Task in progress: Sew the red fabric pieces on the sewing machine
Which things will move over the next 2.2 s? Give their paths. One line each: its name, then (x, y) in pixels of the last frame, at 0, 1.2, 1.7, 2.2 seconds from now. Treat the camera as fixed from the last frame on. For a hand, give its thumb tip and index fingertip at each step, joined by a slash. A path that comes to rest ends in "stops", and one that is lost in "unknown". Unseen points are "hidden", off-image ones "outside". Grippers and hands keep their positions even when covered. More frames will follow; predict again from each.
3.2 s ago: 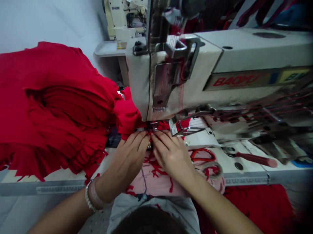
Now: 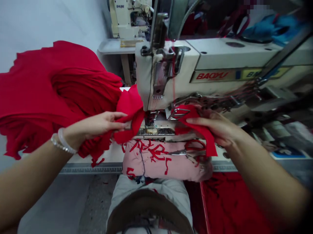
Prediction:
red fabric piece: (129, 116) (134, 111) (129, 108) (132, 108)
red fabric piece: (196, 127) (181, 128) (192, 126) (181, 124)
left hand: (129, 122)/(130, 116) (122, 113)/(124, 111) (62, 113)/(76, 107) (142, 135)/(148, 127)
right hand: (190, 118)/(188, 110) (147, 154)/(151, 150) (228, 149)/(220, 147) (160, 136)/(155, 127)

